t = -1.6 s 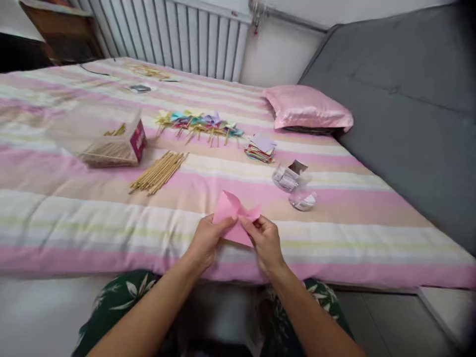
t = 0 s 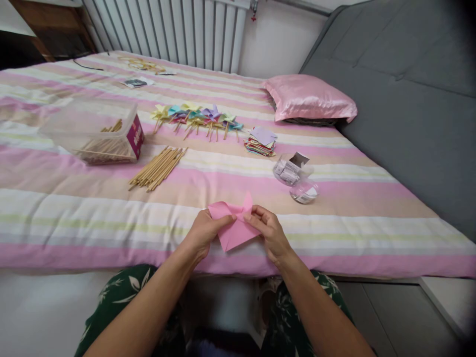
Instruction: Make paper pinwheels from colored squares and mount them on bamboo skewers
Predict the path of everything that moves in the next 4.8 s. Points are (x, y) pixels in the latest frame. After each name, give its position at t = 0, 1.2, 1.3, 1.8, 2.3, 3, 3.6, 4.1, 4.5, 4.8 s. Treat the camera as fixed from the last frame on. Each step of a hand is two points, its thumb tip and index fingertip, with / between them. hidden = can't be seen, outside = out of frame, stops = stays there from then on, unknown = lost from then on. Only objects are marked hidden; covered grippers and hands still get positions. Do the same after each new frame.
pink paper pinwheel: (237, 223) (227, 214) (228, 214) (233, 211) (234, 211) (233, 212) (240, 216) (240, 225) (238, 229) (238, 231)
left hand: (237, 216)/(237, 212) (230, 209)/(230, 202) (231, 210)/(231, 200) (236, 211)/(235, 203) (237, 212)/(234, 212) (234, 211)/(233, 204) (243, 214)/(241, 213) (225, 206)/(235, 216) (237, 229)/(232, 235) (236, 230)/(230, 236)
right hand: (244, 215)/(243, 213) (235, 222)/(233, 224) (236, 221)/(236, 224) (241, 216)/(241, 220) (240, 216)/(241, 218) (241, 218)/(258, 203) (243, 215)/(245, 219) (244, 220)/(248, 222) (238, 229)/(244, 235) (236, 229)/(247, 237)

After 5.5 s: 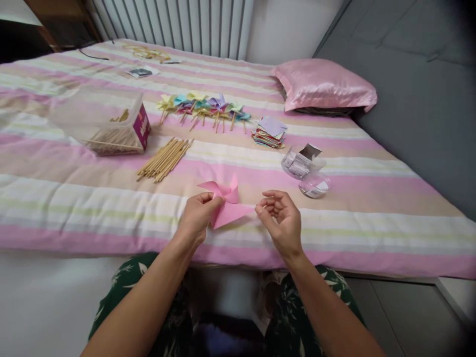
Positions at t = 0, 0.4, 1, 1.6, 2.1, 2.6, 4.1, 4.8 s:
pink paper pinwheel: (225, 202) (226, 203) (230, 203) (235, 204) (237, 204) (240, 201) (242, 206) (246, 210)
left hand: (227, 200)/(219, 206) (229, 199)/(223, 203) (233, 199)/(226, 205) (238, 203)/(233, 211) (241, 205)/(236, 213) (244, 207)/(240, 211) (245, 208)/(232, 218) (245, 211)/(235, 221)
right hand: (258, 208)/(263, 196) (234, 229)/(227, 217) (233, 224)/(231, 222) (242, 212)/(244, 213) (244, 211)/(246, 212) (245, 210)/(245, 210) (250, 209)/(255, 201) (254, 209)/(252, 205)

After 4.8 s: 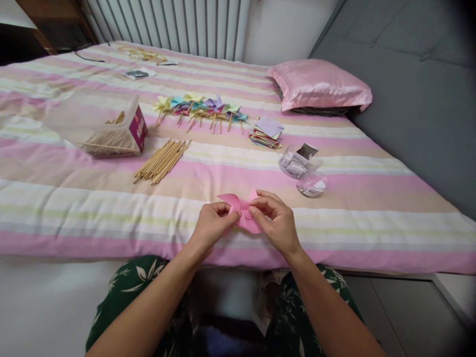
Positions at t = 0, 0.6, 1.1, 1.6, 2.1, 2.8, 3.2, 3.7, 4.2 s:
right hand: (252, 209)/(249, 205) (251, 210)/(250, 209) (250, 209)/(249, 208) (250, 210)/(261, 185) (248, 210)/(257, 191) (250, 210)/(267, 184) (239, 218)/(244, 215) (245, 212)/(245, 216) (245, 212)/(247, 218)

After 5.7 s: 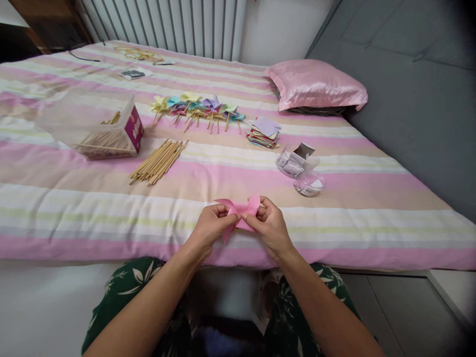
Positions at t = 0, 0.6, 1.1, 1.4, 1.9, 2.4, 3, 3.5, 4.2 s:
pink paper pinwheel: (240, 213) (231, 207) stops
left hand: (242, 215)/(232, 222) (232, 207)/(223, 216) stops
right hand: (242, 214)/(249, 202) (310, 180)/(320, 170) (304, 191)/(303, 191) (302, 193)/(301, 193) (301, 191)/(298, 193) (303, 191)/(300, 189) (306, 189)/(301, 181) (304, 186)/(302, 179) (313, 178)/(312, 169)

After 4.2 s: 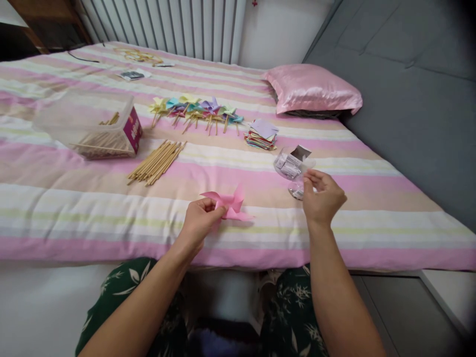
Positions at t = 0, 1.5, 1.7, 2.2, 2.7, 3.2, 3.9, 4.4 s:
small metal thumbtack: (304, 176) (257, 199) (257, 198) (257, 202) (254, 204) (238, 216) (233, 211) (234, 210)
right hand: (308, 179)/(307, 171) (263, 202)/(255, 200) (264, 202)/(254, 198) (261, 202)/(256, 203) (259, 204)/(254, 205) (236, 218)/(236, 215) (236, 212)/(234, 209) (237, 211)/(236, 212)

